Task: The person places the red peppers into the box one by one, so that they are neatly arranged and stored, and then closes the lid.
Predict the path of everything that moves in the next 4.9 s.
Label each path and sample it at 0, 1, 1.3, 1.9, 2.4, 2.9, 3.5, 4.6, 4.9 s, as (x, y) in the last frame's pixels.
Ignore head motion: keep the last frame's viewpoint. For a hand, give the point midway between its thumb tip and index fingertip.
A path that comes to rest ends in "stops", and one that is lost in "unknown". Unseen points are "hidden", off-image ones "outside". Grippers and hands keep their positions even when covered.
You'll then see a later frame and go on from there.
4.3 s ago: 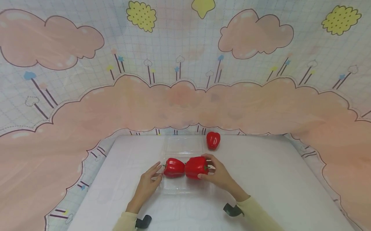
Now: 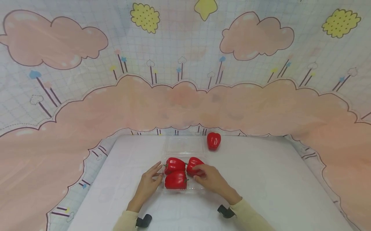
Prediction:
right hand: (190, 175) (204, 156) (209, 150) (216, 144) (217, 139) (215, 134) (213, 133) (212, 135) (211, 137)

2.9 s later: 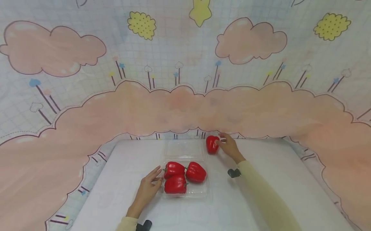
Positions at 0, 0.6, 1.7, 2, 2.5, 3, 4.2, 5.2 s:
right hand: (214, 137) (212, 136) (211, 138) (210, 139) (210, 141) (210, 141) (213, 144) (213, 147)

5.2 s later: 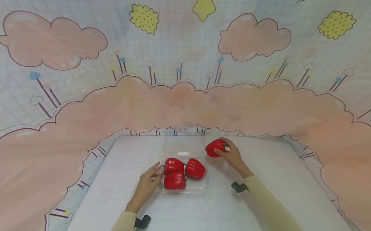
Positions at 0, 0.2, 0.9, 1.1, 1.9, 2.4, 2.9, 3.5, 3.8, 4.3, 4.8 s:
red bell pepper: (216, 148) (215, 149) (213, 152) (212, 153) (208, 162) (205, 167) (201, 171) (198, 175) stops
right hand: (213, 144) (214, 144) (212, 148) (211, 150) (206, 159) (203, 165) (200, 169) (197, 174) (196, 175) stops

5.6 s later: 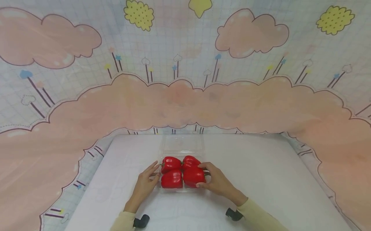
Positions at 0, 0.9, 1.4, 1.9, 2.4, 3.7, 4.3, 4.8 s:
right hand: (193, 175) (193, 178) (193, 177) (194, 174) (199, 166) (200, 146) stops

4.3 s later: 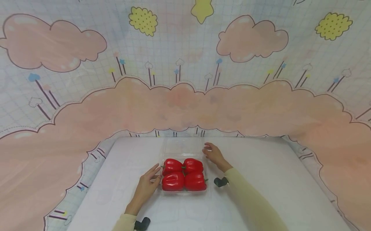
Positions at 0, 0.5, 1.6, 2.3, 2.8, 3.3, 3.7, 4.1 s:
left hand: (157, 172) (157, 172) (157, 172) (157, 172) (155, 168) (152, 153) (153, 141) (154, 133)

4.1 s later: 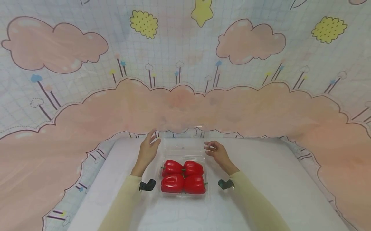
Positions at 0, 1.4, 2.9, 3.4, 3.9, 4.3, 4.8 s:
clear plastic box with hinged lid: (183, 175) (183, 174) (183, 174) (184, 168) (184, 163) stops
left hand: (154, 133) (153, 139) (153, 153) (154, 156) (155, 158) (156, 161) (156, 165)
right hand: (202, 149) (204, 153) (205, 159) (204, 160) (203, 159) (203, 160) (203, 163)

